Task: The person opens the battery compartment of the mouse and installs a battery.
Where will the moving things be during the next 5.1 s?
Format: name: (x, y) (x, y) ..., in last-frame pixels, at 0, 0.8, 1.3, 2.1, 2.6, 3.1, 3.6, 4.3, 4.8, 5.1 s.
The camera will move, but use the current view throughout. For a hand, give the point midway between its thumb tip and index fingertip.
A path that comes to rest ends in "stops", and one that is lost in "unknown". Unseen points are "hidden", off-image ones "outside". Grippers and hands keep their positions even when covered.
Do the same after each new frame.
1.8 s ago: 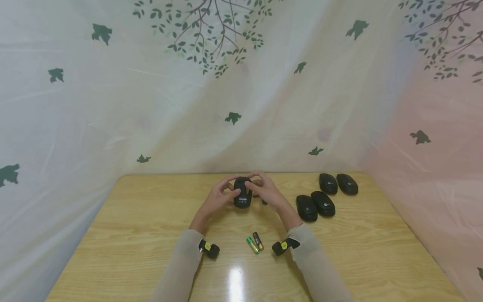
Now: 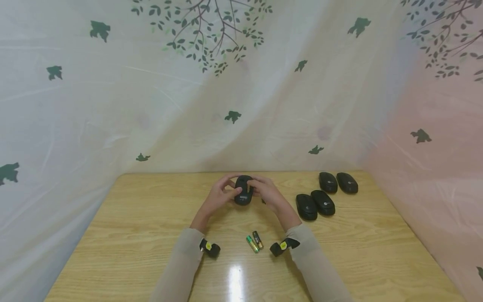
black battery cover: (263, 200) (263, 200) (263, 200) (261, 195) (260, 194) (261, 196) (263, 193) (259, 176) (252, 177) (250, 176)
right hand: (247, 179) (249, 182) (256, 181) (263, 191) (263, 195) (265, 198) (266, 199) (261, 181) (253, 182) (251, 183)

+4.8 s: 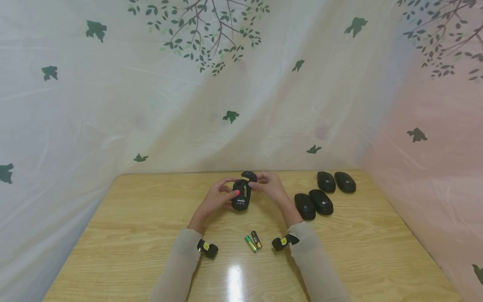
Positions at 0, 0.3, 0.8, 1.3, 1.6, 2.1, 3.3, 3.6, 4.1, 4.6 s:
black wireless mouse: (241, 195) (241, 195) (242, 195) (242, 195) (241, 193) (239, 189) (240, 190) (240, 191) (243, 189) (249, 187)
black battery cover: (250, 176) (248, 176) (245, 177) (244, 178) (241, 180) (240, 178) (240, 179) (241, 180) (245, 178) (251, 177)

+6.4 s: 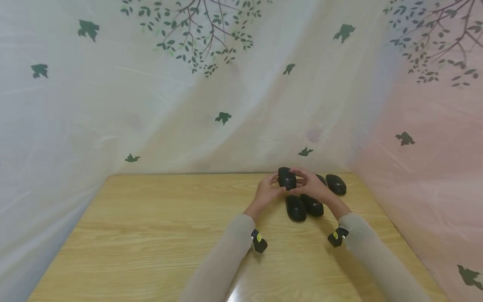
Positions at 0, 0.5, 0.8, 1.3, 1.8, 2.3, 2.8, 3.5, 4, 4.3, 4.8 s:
black wireless mouse: (321, 180) (321, 180) (321, 180) (321, 180) (321, 180) (319, 181) (317, 182) (318, 182) (316, 180) (313, 178) (303, 171)
left hand: (284, 180) (283, 182) (282, 182) (282, 184) (281, 185) (283, 183) (292, 179) (304, 183) (305, 186) (305, 183) (298, 172)
right hand: (290, 181) (290, 183) (289, 184) (290, 184) (289, 185) (294, 179) (313, 176) (316, 184) (315, 183) (311, 180) (299, 172)

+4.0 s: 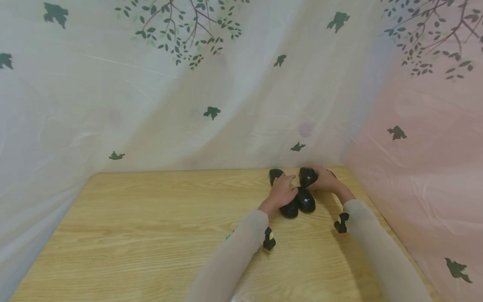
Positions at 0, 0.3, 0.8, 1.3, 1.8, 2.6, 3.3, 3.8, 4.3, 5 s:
black wireless mouse: (308, 176) (305, 174) (295, 167) (272, 161) (243, 168) (220, 188) (220, 197) stops
black battery cover: hidden hidden hidden hidden hidden (222, 175) (222, 184) stops
left hand: (297, 181) (297, 179) (290, 168) (270, 159) (245, 166) (220, 178) (219, 187) stops
right hand: (307, 178) (303, 175) (291, 168) (275, 163) (250, 167) (226, 177) (224, 187) stops

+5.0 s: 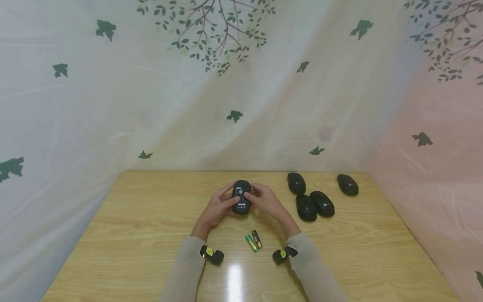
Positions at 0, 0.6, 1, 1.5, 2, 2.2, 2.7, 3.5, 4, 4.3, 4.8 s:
black battery cover: (242, 184) (244, 185) (257, 177) (264, 180) (266, 198) (265, 201) stops
right hand: (245, 190) (248, 188) (256, 184) (267, 184) (269, 201) (269, 203) (271, 203) (271, 203) (256, 228) (252, 241) (252, 244)

